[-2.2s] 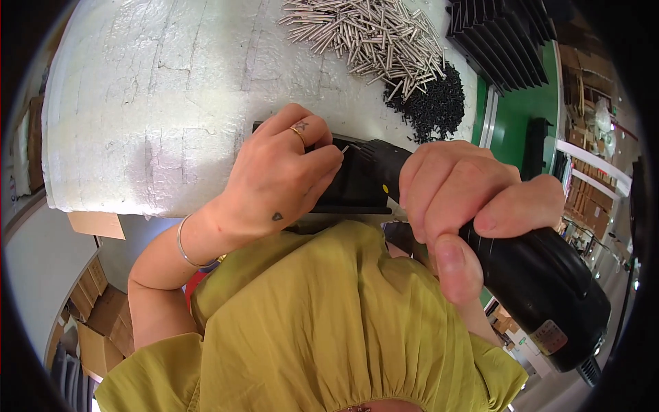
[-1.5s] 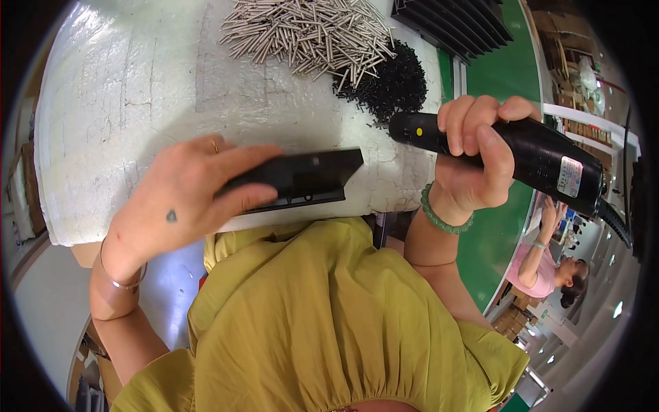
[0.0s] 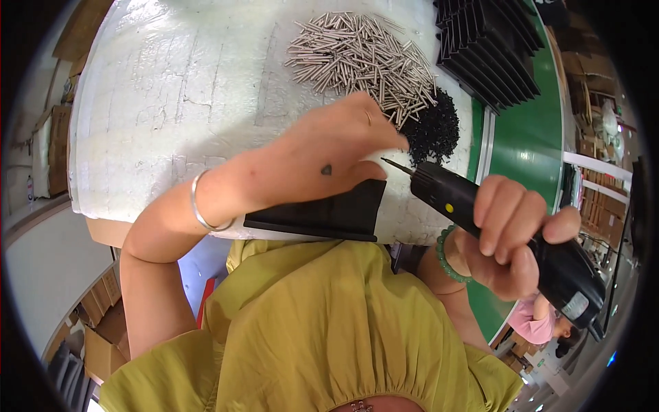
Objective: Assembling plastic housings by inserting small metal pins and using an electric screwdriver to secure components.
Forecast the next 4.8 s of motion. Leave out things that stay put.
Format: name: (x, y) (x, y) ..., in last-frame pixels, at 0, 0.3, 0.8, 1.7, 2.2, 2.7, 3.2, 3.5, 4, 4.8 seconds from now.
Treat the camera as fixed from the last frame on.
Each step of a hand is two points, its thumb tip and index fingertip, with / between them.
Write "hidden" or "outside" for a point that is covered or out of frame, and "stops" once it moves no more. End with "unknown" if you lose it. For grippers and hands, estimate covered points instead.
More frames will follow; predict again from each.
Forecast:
black electric screwdriver: (510, 232) (512, 229) (472, 233) (417, 235) (412, 255) (515, 196) (518, 198) (533, 226) (532, 232) (520, 240)
black plastic housing: (316, 208) (316, 208) (316, 208) (316, 208) (310, 199) (328, 200) stops
small metal pin: hidden hidden (305, 160) (306, 176) (308, 180) (313, 184) (319, 187) stops
left hand: (379, 155)/(390, 147) (314, 56)/(314, 53) (293, 165)/(297, 154) (299, 189)/(302, 182) (308, 199)/(306, 192) (319, 234)/(343, 179) (367, 175)/(383, 151) (399, 152)/(409, 144) (402, 156)/(410, 151) (357, 79)/(354, 71)
right hand: (526, 263)/(566, 237) (520, 249)/(550, 221) (476, 271)/(526, 236) (390, 265)/(449, 225) (337, 251)/(371, 242) (516, 184)/(541, 155) (515, 187)/(542, 159) (542, 234)/(576, 206) (544, 260)/(572, 242) (504, 254)/(554, 231)

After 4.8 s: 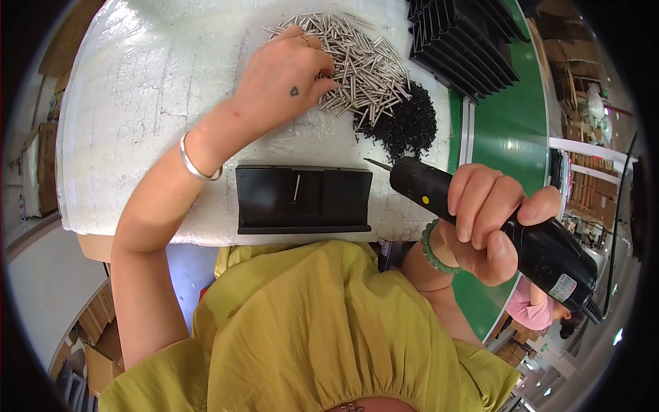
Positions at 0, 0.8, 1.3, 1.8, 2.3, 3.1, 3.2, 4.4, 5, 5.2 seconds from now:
black electric screwdriver: (501, 227) (439, 236) (431, 235) (406, 242) (404, 228) (462, 209) (492, 200) (487, 158) (515, 198) (518, 192)
black plastic housing: (304, 200) (304, 200) (304, 200) (304, 200) (304, 200) (308, 200) (300, 201) (111, 129) stops
small metal pin: (297, 187) hidden hidden hidden hidden (293, 185) (270, 177) (97, 124) stops
small metal pin: hidden (308, 178) (311, 177) (310, 178) (310, 177) (308, 189) (307, 191) (97, 127) stops
left hand: (328, 79)/(325, 71) (292, 187)/(298, 178) (297, 187)/(301, 180) (296, 187)/(304, 178) (300, 187)/(302, 183) (308, 222)/(319, 181) (297, 228)/(312, 163) (341, 153)/(351, 131) (365, 148)/(367, 138) (366, 144)/(368, 135)
right hand: (486, 242)/(538, 215) (426, 276)/(480, 245) (411, 263)/(461, 233) (377, 278)/(425, 246) (378, 269)/(434, 236) (484, 239)/(527, 190) (509, 214)/(552, 163) (459, 144)/(489, 118) (522, 216)/(563, 183) (527, 225)/(560, 195)

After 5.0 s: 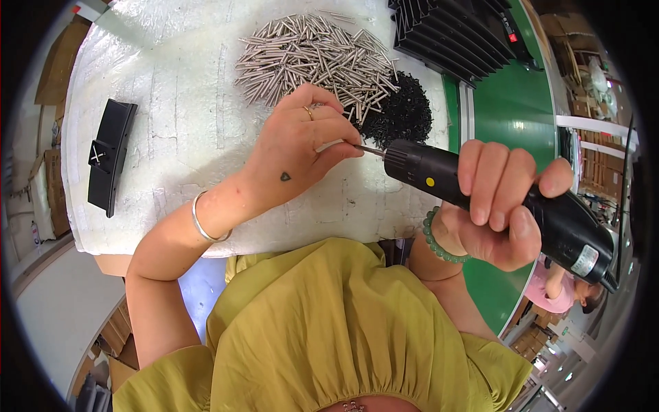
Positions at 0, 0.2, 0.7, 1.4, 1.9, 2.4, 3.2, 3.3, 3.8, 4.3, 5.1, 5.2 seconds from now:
black electric screwdriver: (505, 199) (507, 194) (527, 208) (535, 230) (526, 210) (512, 213) (393, 219) (387, 217) (341, 228) (487, 174) (491, 188) (492, 197)
black plastic housing: hidden hidden outside outside (290, 198) (290, 198) (290, 198) (290, 198) (290, 199) (302, 197) (305, 208) (305, 208)
small metal pin: hidden hidden hidden hidden hidden (254, 98) (286, 174) (287, 174) (294, 176) (308, 176) (314, 189) (314, 191)
left hand: (351, 150)/(351, 141) (351, 147)/(350, 138) (358, 16)/outside outside (273, 140)/(267, 111) (247, 107)/(246, 98) (276, 184)/(277, 177) unknown
right hand: (514, 219)/(562, 179) (518, 232)/(557, 195) (506, 218)/(536, 192) (537, 239)/(558, 218) (540, 227)/(567, 204) (529, 234)/(556, 205) (390, 254)/(428, 205) (383, 249)/(418, 203) (299, 254)/(330, 218) (508, 181)/(534, 127) (487, 182)/(524, 140) (497, 201)/(537, 159)

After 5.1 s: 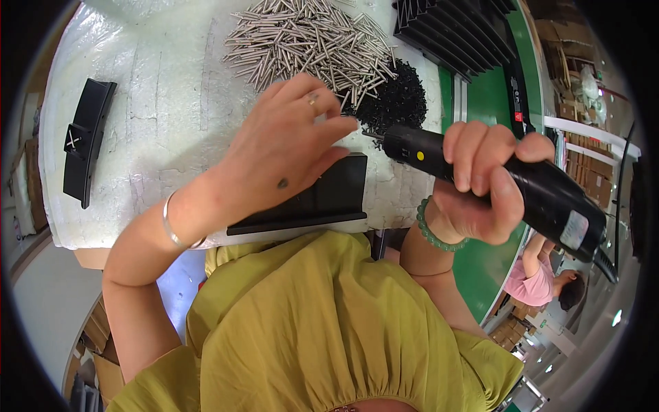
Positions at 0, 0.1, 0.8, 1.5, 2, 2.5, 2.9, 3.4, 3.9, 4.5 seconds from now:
black electric screwdriver: (501, 183) (504, 192) (511, 201) (500, 215) (486, 215) (447, 228) (439, 223) (430, 225) (415, 232) (483, 175)
small metal pin: hidden hidden hidden hidden (291, 119) (304, 166) (306, 165) (305, 165) (305, 165) (302, 177)
left hand: (332, 151)/(350, 128) (347, 142)/(365, 124) (361, 140)/(358, 124) (273, 85)/(289, 79) (276, 129)/(286, 117) (292, 178)/(299, 170) (291, 176)/(298, 166) (292, 177)/(293, 173) (294, 177)/(294, 177) (286, 235)/(306, 178)
right hand: (499, 177)/(536, 139) (508, 197)/(549, 160) (530, 234)/(562, 207) (498, 243)/(536, 211) (492, 248)/(536, 215) (441, 268)/(496, 230) (428, 258)/(482, 212) (409, 262)/(466, 230) (373, 259)/(431, 226) (475, 162)/(503, 134)

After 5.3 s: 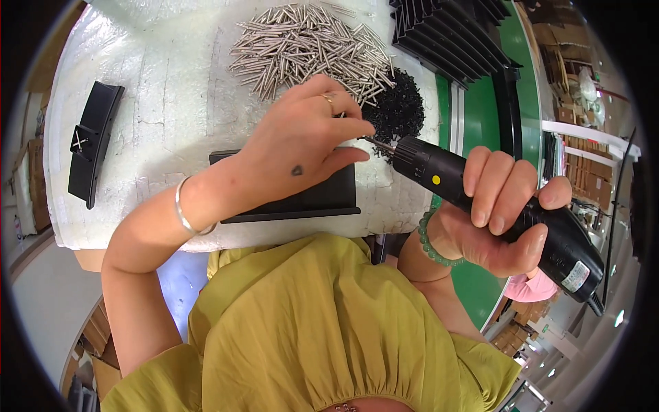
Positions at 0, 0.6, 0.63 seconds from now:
left hand: (353, 151)/(367, 129) (364, 139)/(370, 127) (364, 141)/(370, 128)
right hand: (539, 252)/(553, 202) (552, 262)/(564, 217) (552, 264)/(564, 219)

